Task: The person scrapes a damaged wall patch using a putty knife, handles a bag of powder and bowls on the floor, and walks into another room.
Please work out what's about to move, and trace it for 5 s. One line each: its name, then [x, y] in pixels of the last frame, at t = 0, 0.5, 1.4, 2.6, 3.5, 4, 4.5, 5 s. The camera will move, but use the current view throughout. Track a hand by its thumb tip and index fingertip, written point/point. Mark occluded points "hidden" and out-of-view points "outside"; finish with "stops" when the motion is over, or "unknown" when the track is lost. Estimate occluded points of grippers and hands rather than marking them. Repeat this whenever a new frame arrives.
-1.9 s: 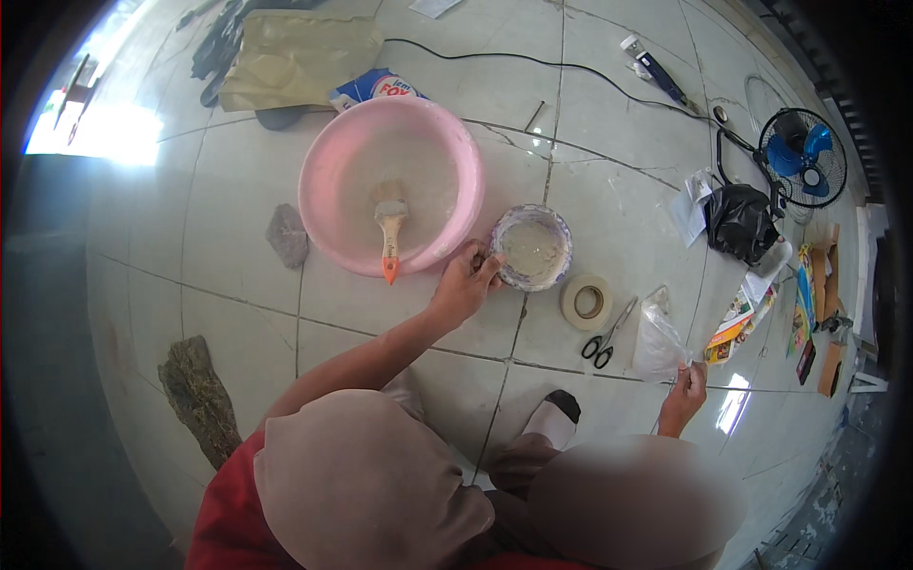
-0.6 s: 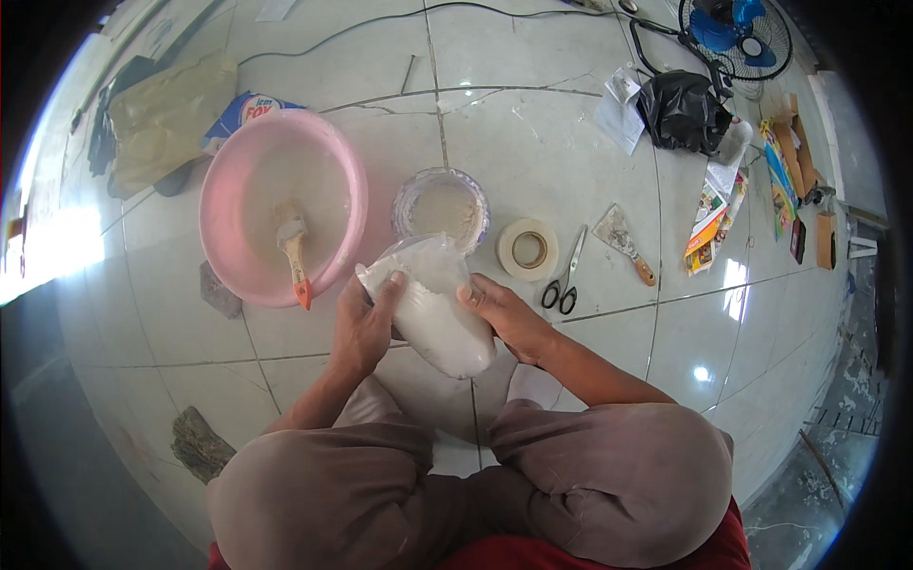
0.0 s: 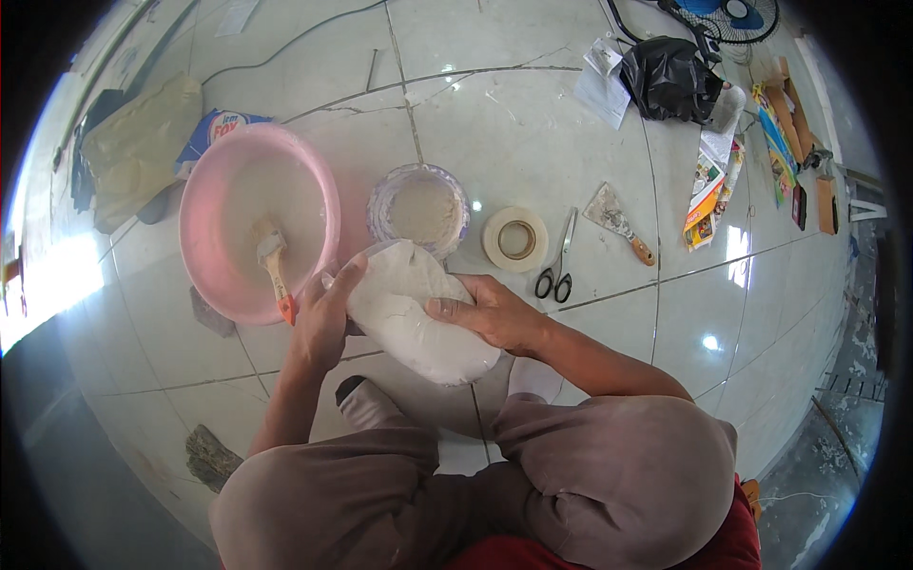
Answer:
clear plastic bag of white powder: [417, 315] [422, 316] [427, 319] [437, 315] [444, 326] [441, 327] [443, 327] [445, 313]
left hand: [360, 266]/[370, 274] [374, 276]/[381, 268] [390, 272]/[394, 274] [405, 272]/[413, 279] [421, 276]/[426, 294] [419, 271]/[428, 291] [416, 265]/[427, 292] [421, 286]/[411, 294]
right hand: [430, 302]/[419, 307] [432, 297]/[422, 310] [434, 294]/[418, 299] [446, 289]/[427, 286] [429, 286]/[421, 294] [436, 287]/[423, 297] [435, 283]/[425, 300] [441, 280]/[433, 297]

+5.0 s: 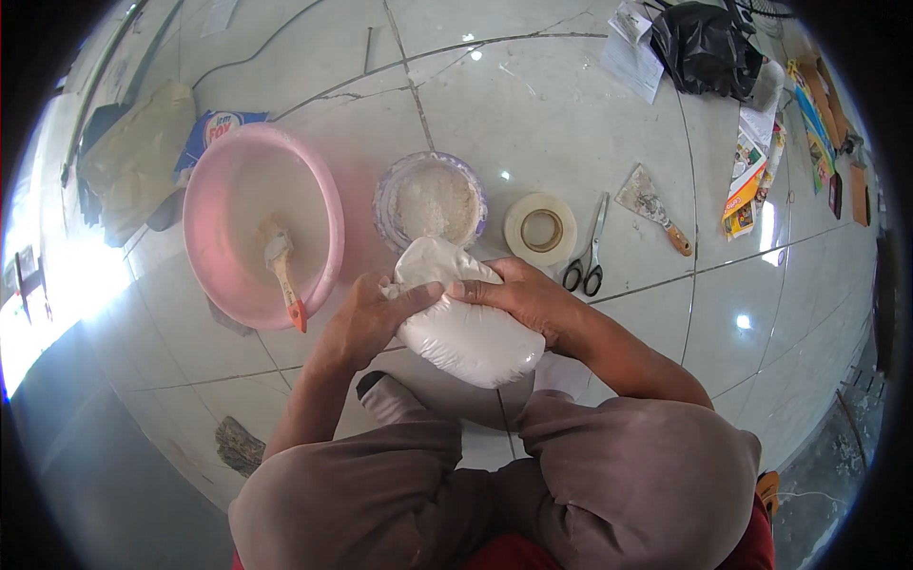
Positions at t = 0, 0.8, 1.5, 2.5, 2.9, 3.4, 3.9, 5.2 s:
clear plastic bag of white powder: [462, 316] [464, 323] [464, 320] [468, 324] [465, 325] [468, 325] [469, 324] [534, 79]
left hand: [435, 289]/[427, 293] [431, 279]/[444, 273] [418, 256]/[435, 257] [425, 262]/[439, 266] [424, 260]/[439, 262] [424, 265]/[438, 267] [424, 262]/[425, 261] [484, 80]/[483, 68]
right hand: [454, 285]/[450, 296] [448, 283]/[444, 302] [451, 255]/[434, 276] [448, 265]/[443, 288] [440, 269]/[441, 291] [445, 269]/[439, 286] [449, 261]/[448, 283] [542, 84]/[553, 61]

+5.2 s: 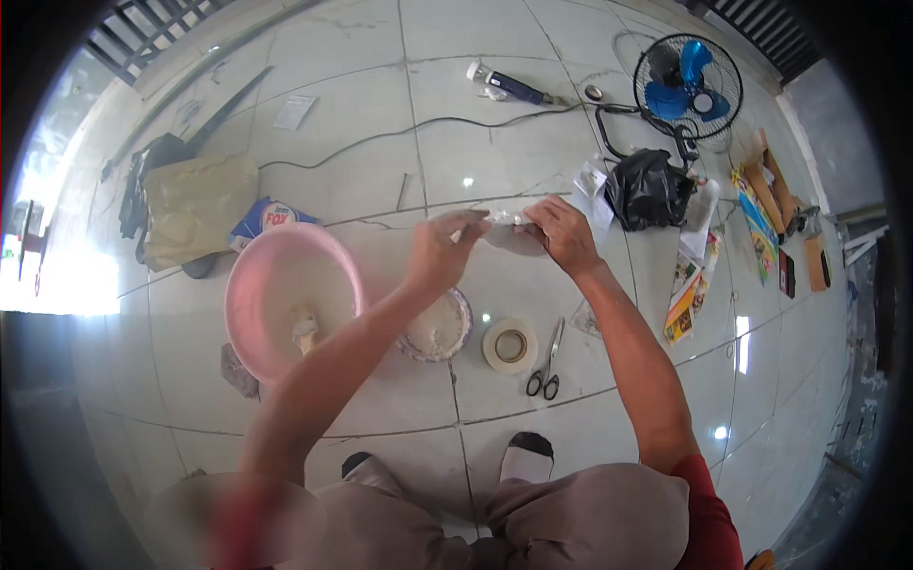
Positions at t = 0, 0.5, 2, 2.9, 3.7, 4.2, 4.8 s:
pink plastic basin with paintbrush: [295, 299] [295, 299] [310, 304] stops
left hand: [482, 231]/[482, 222] [466, 263]/[444, 225] [252, 353]/[248, 337] [247, 348]/[242, 329] [246, 347]/[237, 326] [247, 346]/[236, 322] [243, 344]/[235, 319]
right hand: [520, 235]/[528, 219] [527, 240]/[541, 209] [469, 323]/[464, 319] stops

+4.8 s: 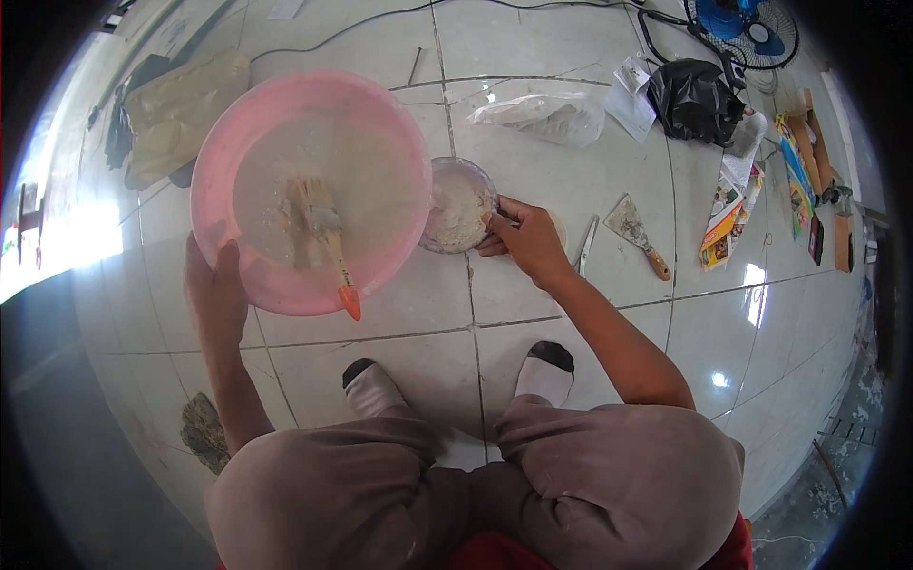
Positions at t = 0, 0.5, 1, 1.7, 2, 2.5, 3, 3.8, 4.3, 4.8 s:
small purple-rimmed mixing bowl: [456, 205] [457, 206] [457, 206] [457, 205] [458, 206] [478, 195] [636, 258] [675, 338] stops
pink plastic basin with paintbrush: [311, 192] [312, 193] [312, 193] [311, 198] [314, 197] [321, 206] [305, 214] [320, 209] stops
left hand: [225, 244]/[216, 219] [226, 245]/[215, 218] [226, 244]/[216, 219] [226, 247]/[218, 224] [228, 246]/[219, 224] [254, 252]/[252, 235] [258, 264]/[258, 250] [255, 283]/[233, 274] [290, 305]/[251, 286] outside

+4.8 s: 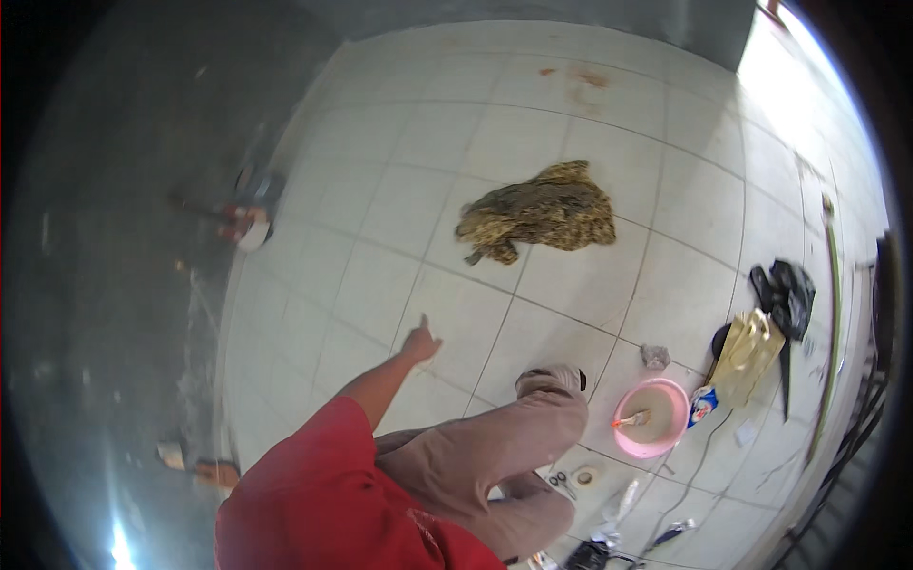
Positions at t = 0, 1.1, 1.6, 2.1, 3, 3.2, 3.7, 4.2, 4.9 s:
left hand: [443, 345]/[420, 315] [416, 149]/[411, 145] [571, 107]/[561, 100] [691, 27]/[682, 29] [606, 54]/[603, 48] [673, 50]/[656, 49] unknown
right hand: [587, 541]/[611, 537] [412, 515]/[421, 526] [603, 534]/[605, 550] [618, 393]/[603, 424] unknown

